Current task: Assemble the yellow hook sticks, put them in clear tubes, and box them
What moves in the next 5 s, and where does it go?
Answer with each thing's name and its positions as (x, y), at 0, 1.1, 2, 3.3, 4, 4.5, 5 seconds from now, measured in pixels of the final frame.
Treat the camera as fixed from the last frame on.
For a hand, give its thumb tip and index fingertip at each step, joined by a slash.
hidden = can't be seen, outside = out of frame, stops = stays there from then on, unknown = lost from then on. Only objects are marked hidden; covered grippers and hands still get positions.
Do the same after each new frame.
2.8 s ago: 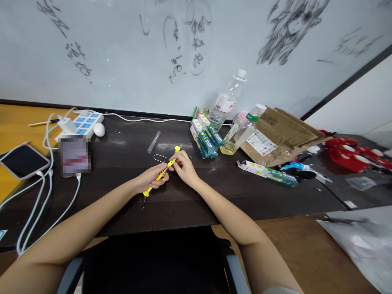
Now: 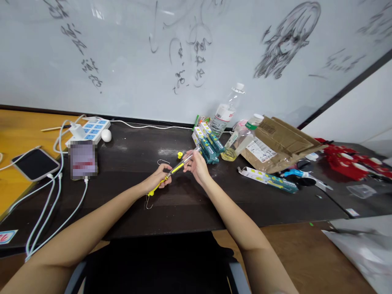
yellow hook stick: (165, 178) (174, 168) (176, 170) (182, 162) (184, 159) stops
clear plastic tube: (183, 163) (187, 159) (192, 154) (186, 157) (183, 160) stops
left hand: (168, 177)/(170, 170) (171, 172)/(169, 178) (168, 181)/(173, 174) (169, 181)/(174, 159) (170, 177)/(173, 161) (173, 172)/(173, 177) (171, 169)/(169, 175)
right hand: (195, 151)/(188, 153) (195, 151)/(189, 153) (191, 153)/(191, 154) (182, 160)/(181, 159) (173, 172)/(174, 166) (176, 169)/(178, 164) (180, 163)/(176, 163)

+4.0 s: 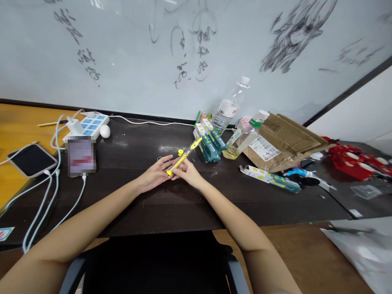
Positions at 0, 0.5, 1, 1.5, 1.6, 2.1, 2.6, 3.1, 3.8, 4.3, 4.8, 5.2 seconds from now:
yellow hook stick: (184, 157) (187, 154) (187, 156) (188, 160) (189, 160) (188, 162) (185, 164) (185, 165) (173, 159) stops
clear plastic tube: (184, 158) (186, 157) (184, 158) (186, 161) (186, 161) (187, 162) (184, 165) (182, 166) (170, 160) stops
left hand: (170, 175)/(173, 158) (173, 170)/(173, 175) (171, 167)/(169, 173) (172, 171)/(169, 178) (172, 171)/(170, 178) (176, 179)/(179, 183) (172, 166)/(173, 178) (172, 166)/(169, 172) (160, 157)/(160, 163) stops
right hand: (173, 170)/(174, 163) (176, 167)/(178, 161) (180, 161)/(176, 161) (179, 165)/(177, 165) (179, 166)/(177, 165) (180, 172)/(178, 169) (176, 166)/(175, 169) (168, 174)/(170, 171) (192, 159)/(192, 160) (193, 152)/(197, 155) stops

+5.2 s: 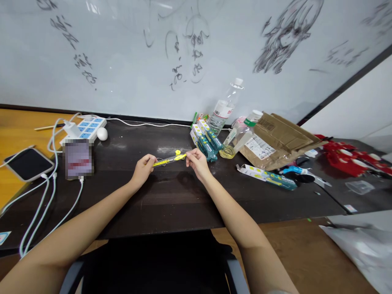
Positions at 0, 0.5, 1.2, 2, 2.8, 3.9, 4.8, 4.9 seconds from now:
larger yellow end cap: (178, 152) (178, 152) (178, 152) (184, 151) stops
right hand: (187, 154)/(190, 156) (185, 156)/(186, 156) (189, 152)/(187, 152) (184, 152)/(184, 151) (186, 151)/(189, 149) (184, 154)/(186, 150) stops

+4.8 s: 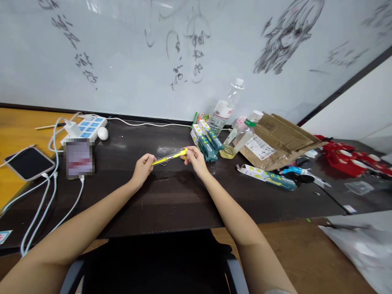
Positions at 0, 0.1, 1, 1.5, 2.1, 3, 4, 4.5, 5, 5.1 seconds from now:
right hand: (187, 151)/(185, 150) (187, 151)/(185, 150) (187, 154)/(187, 150) (187, 150)/(186, 150) (185, 152)/(186, 150) (186, 152)/(188, 153) (186, 153)/(186, 153) (190, 152)/(187, 151) (190, 154)/(187, 152) (185, 158)/(185, 155)

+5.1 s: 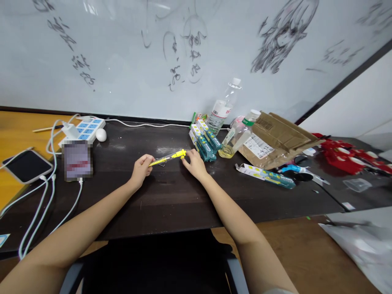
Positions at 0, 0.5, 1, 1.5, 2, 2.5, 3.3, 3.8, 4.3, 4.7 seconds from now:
larger yellow end cap: (183, 153) (184, 154) (179, 148) (176, 146) (178, 148) (186, 155) (183, 154) (181, 156) (180, 156) (182, 153)
right hand: (184, 158)/(183, 155) (185, 161)/(185, 159) (182, 154)/(187, 152) (185, 151)/(186, 149) (182, 155)/(180, 155) (190, 149)/(183, 154) (186, 151)/(185, 151) (183, 154)/(184, 154) stops

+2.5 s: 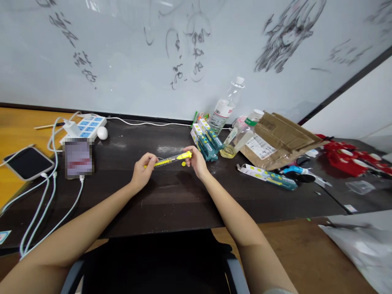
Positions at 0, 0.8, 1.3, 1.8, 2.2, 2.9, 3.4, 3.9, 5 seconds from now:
small yellow plug: (184, 164) (184, 164) (184, 164) (184, 164) (184, 164) (184, 164) (184, 164) (184, 164) (188, 151)
left hand: (155, 158)/(156, 163) (155, 156)/(155, 162) (155, 157)/(155, 162) (156, 156)/(155, 162) (156, 156)/(155, 162) (158, 159)/(155, 165) (163, 160)/(162, 165) (161, 159)/(160, 163) (159, 158)/(156, 163)
right hand: (192, 148)/(184, 153) (188, 150)/(186, 150) (184, 154)/(185, 154) (185, 153)/(186, 154) (185, 154)/(185, 150) (183, 155)/(184, 152) (185, 154)/(184, 150) (183, 154)/(184, 148) (188, 151)/(188, 150)

